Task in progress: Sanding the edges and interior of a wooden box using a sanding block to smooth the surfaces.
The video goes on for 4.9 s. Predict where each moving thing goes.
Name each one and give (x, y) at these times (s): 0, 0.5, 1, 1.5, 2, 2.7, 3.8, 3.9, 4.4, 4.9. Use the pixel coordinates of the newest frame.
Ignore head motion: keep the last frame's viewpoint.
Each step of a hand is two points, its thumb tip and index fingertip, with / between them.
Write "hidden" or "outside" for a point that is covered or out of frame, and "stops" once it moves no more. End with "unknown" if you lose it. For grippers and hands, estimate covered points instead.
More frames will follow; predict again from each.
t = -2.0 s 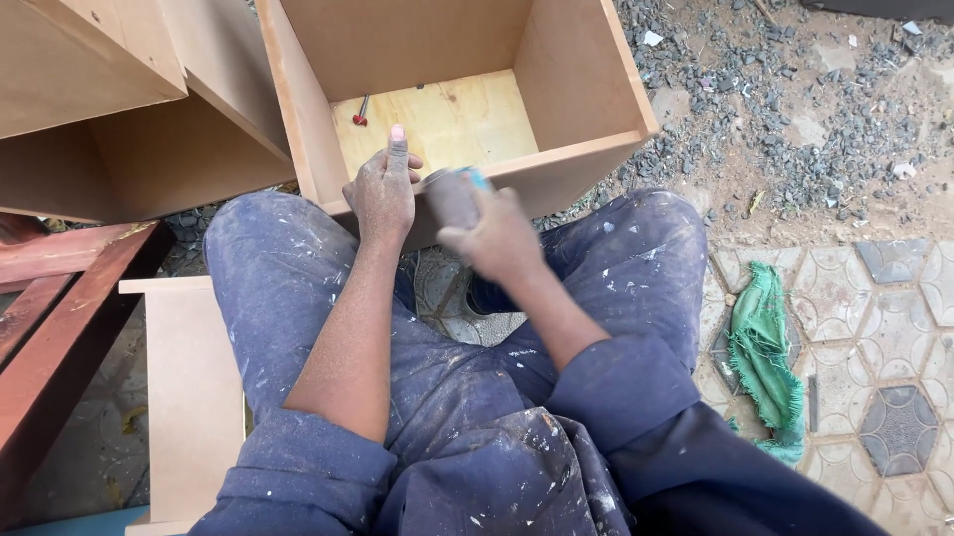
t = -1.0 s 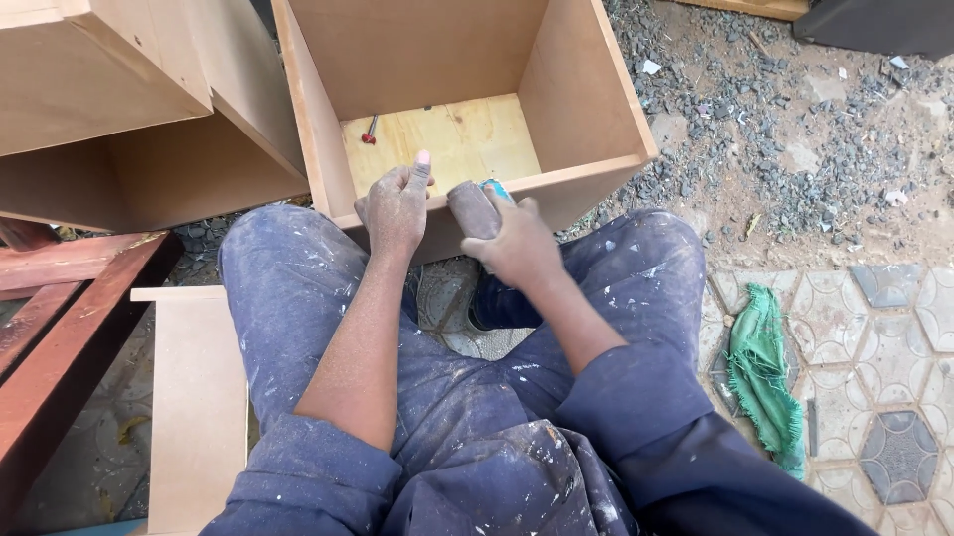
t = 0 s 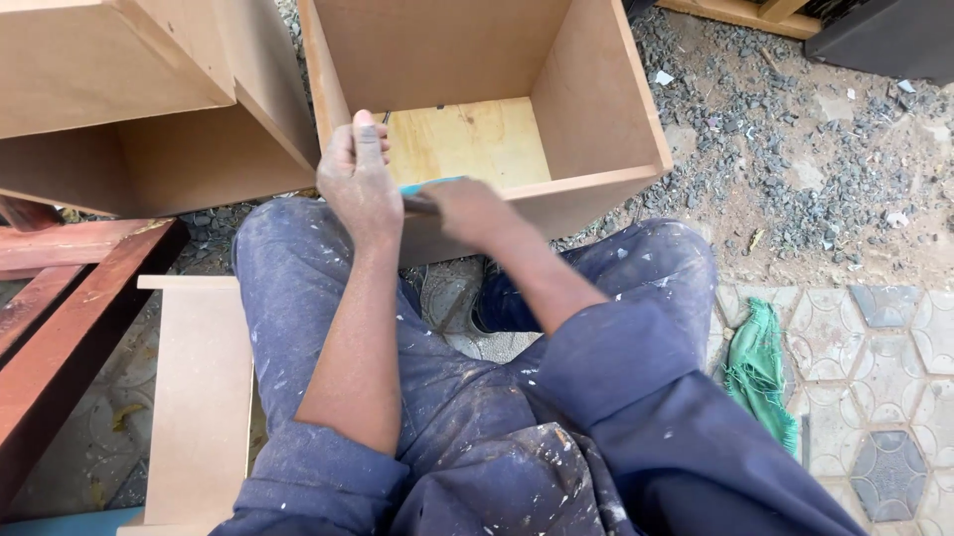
blue sanding block wrapped in sandpaper: (429, 195) (535, 179) (561, 169) (584, 172) (590, 175) (588, 189) (598, 182) (611, 180) (508, 216) (523, 211)
left hand: (363, 115)/(385, 133) (309, 103)/(341, 119) (364, 121)/(381, 139) (538, 259)/(516, 206) (497, 260)/(449, 212) (531, 275)/(506, 241) (369, 152)/(383, 155) (383, 152)/(398, 157) (436, 182)/(440, 189) (501, 237)/(501, 221)
right hand: (452, 211)/(426, 198) (560, 194)/(522, 184) (577, 194)/(556, 181) (582, 216)/(590, 182) (576, 211)/(601, 182) (571, 181)/(597, 187) (582, 173)/(626, 172) (597, 171)/(646, 172) (494, 216)/(535, 207) (529, 210)/(535, 203)

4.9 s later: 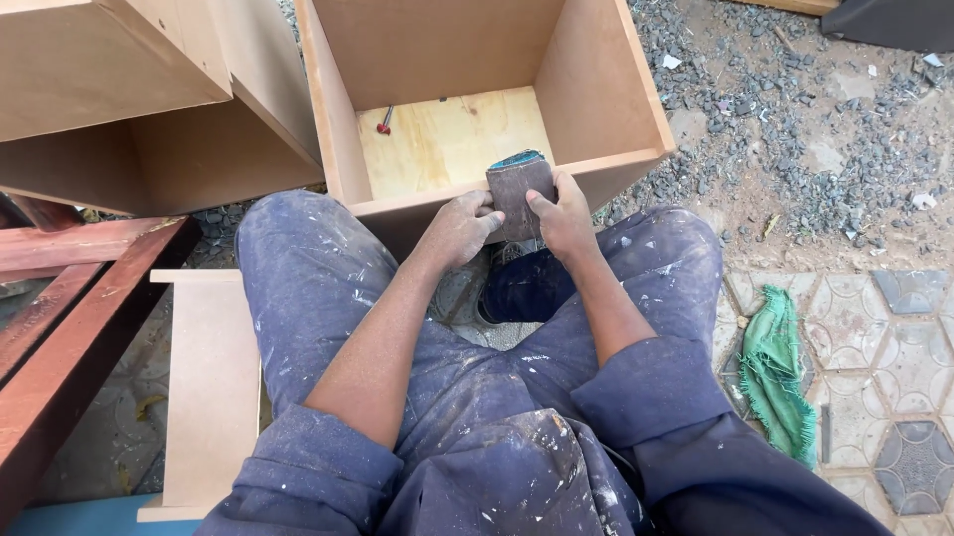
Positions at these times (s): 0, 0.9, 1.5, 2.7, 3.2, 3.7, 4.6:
blue sanding block wrapped in sandpaper: (520, 195) (499, 195) (515, 192) (571, 170) (565, 176) (544, 180) (429, 203)
left hand: (498, 221)/(499, 206) (445, 203)/(440, 195) (451, 203)/(445, 195) (451, 205)/(444, 196) (455, 204)/(449, 195) (330, 110)/(359, 112) (330, 106)/(353, 143)
right hand: (526, 193)/(533, 187) (483, 231)/(506, 200) (512, 226)/(523, 208) (556, 198)/(565, 186) (545, 205)/(561, 186) (529, 210)/(547, 172) (433, 242)/(439, 194)

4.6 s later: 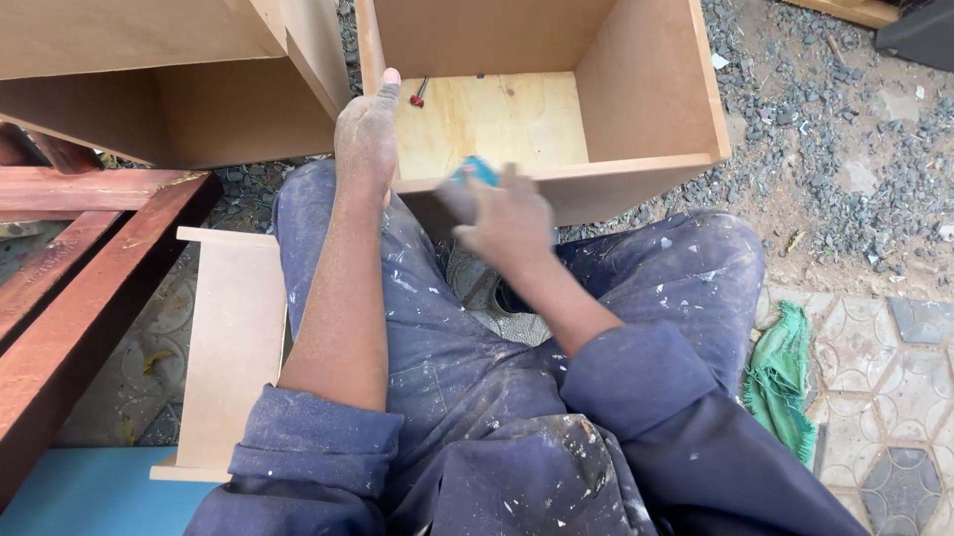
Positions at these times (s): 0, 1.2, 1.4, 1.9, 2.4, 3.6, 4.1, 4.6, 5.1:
blue sanding block wrapped in sandpaper: (468, 188) (422, 182) (500, 161) (426, 181) (477, 205) (636, 166) (671, 160) (563, 169) (564, 164)
open wooden box with pale plywood bottom: (522, 92) (521, 90) (519, 88) (526, 93) (521, 91) (522, 86) (528, 83) (537, 79) (539, 75)
left hand: (384, 76)/(401, 117) (350, 59)/(402, 73) (337, 56)/(393, 67) (346, 56)/(402, 72) (365, 61)/(417, 88) (477, 202)/(457, 192) stops
right hand: (468, 228)/(479, 178) (430, 215)/(405, 192) (516, 188)/(489, 173) (446, 209)/(415, 189) (470, 237)/(463, 195) (628, 198)/(609, 175) (665, 192)/(657, 160) (569, 211)/(562, 166) (567, 211)/(570, 150)

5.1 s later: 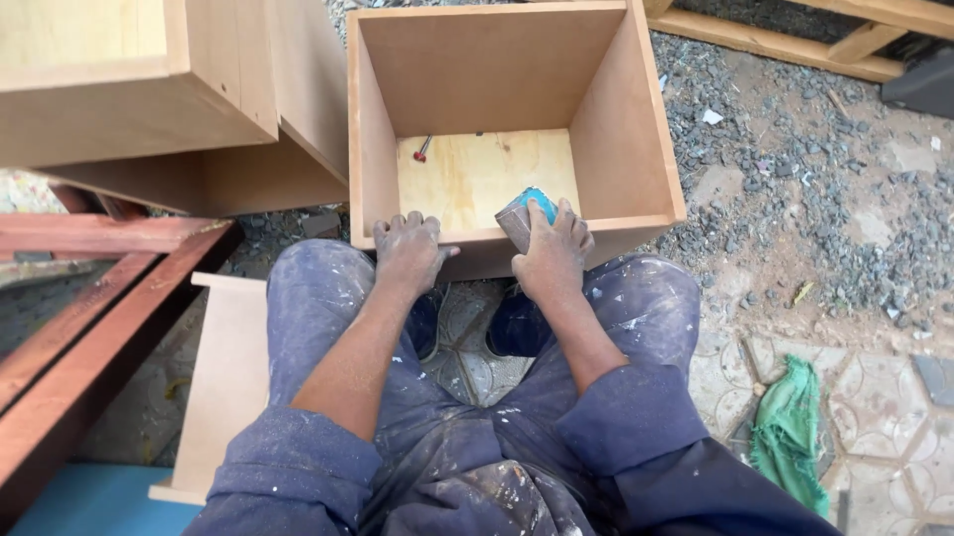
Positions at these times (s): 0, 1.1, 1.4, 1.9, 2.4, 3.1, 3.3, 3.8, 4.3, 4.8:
blue sanding block wrapped in sandpaper: (526, 217) (485, 245) (608, 209) (616, 218) (592, 221) (608, 222) (494, 253) (511, 223) (481, 219) (558, 205)
open wooden box with pale plywood bottom: (504, 137) (495, 156) (498, 173) (495, 187) (497, 184) (504, 196) (496, 190) (500, 191) (481, 199) (475, 202)
left hand: (450, 251)/(430, 237) (439, 238)/(435, 229) (453, 265)/(433, 225) (449, 249)/(441, 233) (440, 232)/(443, 238) (437, 225)/(441, 236) (439, 239)/(440, 243) (448, 225)/(431, 211) (362, 213)/(360, 207) (300, 216)/(344, 192)
right hand: (528, 261)/(534, 204) (464, 282)/(495, 239) (578, 233)/(619, 218) (584, 245)/(606, 229) (562, 250)/(589, 231) (581, 244)/(603, 241) (483, 291)/(502, 245) (528, 261)/(516, 223) (513, 242)/(499, 236) (592, 229)/(579, 223)

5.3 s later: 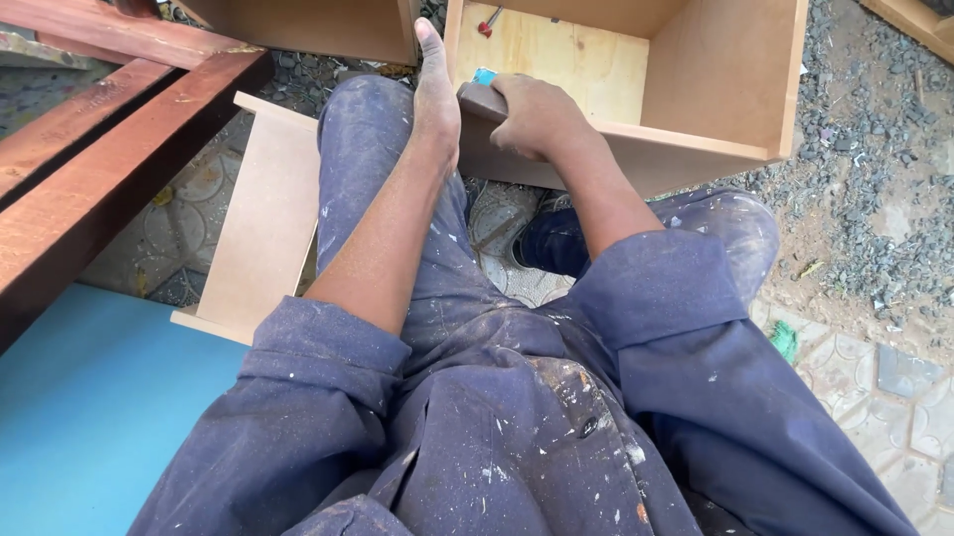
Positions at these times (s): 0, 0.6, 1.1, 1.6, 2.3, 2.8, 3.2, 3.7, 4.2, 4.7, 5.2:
blue sanding block wrapped in sandpaper: (486, 97) (609, 115) (506, 94) (543, 132) (510, 119) (517, 135) (583, 139) (514, 122) (512, 119) (574, 131) (641, 153)
open wooden box with pale plywood bottom: (608, 74) (606, 74) (619, 78) (615, 79) (630, 91) (635, 92) (632, 94) (627, 93) (630, 86) (621, 94) (617, 92)
left hand: (417, 35)/(457, 41) (409, 35)/(443, 30) (410, 29)/(451, 37) (429, 32)/(463, 37) (466, 22)/(494, 47) (458, 73)/(446, 73) (476, 86)/(454, 87) (477, 88)/(453, 91) (469, 86)/(454, 87) (475, 85)/(456, 88) (470, 90)/(450, 81)
right hand: (506, 142)/(504, 111) (630, 136)/(611, 135) (503, 126)/(478, 88) (528, 169)/(529, 114) (500, 154)/(487, 105) (510, 166)/(499, 126) (562, 161)/(563, 125) (526, 150)/(502, 137) (502, 145)/(497, 137) (559, 155)/(534, 131) (609, 185)/(606, 149)

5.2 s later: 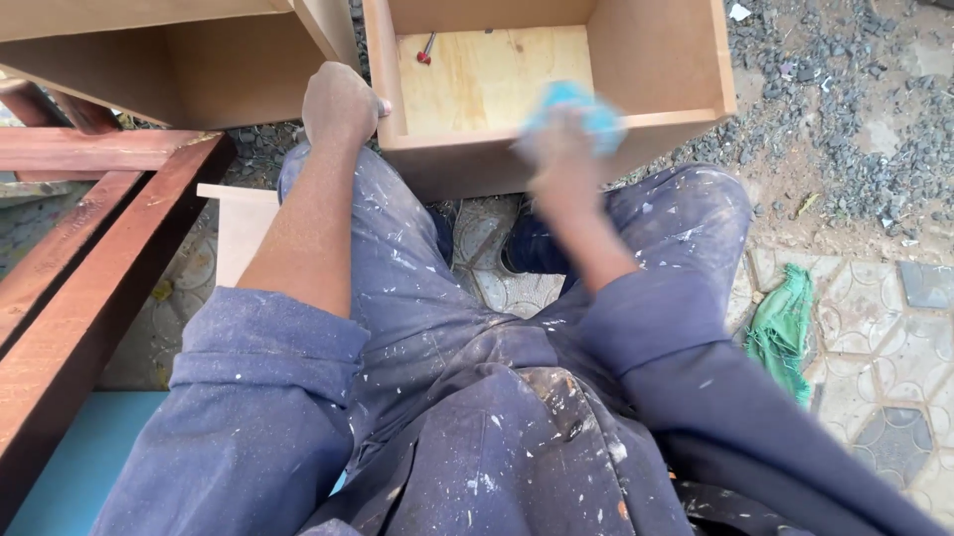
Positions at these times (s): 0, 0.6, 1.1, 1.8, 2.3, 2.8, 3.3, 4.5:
blue sanding block wrapped in sandpaper: (569, 127) (604, 111) (601, 108) (581, 123) (572, 135) (569, 137) (600, 131) (635, 116)
open wooden box with pale plywood bottom: (534, 74) (527, 50) stops
left hand: (384, 110)/(363, 107) (519, 218)/(528, 162) (489, 199)/(465, 130) (466, 185)/(416, 127) (483, 177)/(440, 120) (488, 178)/(466, 119) (497, 176)/(456, 119) (511, 155)/(463, 97)
right hand: (548, 167)/(535, 132) (594, 168)/(601, 103) (590, 162)/(598, 100) (570, 164)/(594, 116) (555, 150)/(588, 124) (528, 146)/(571, 126) (568, 129)/(605, 115) (612, 101)/(640, 100)

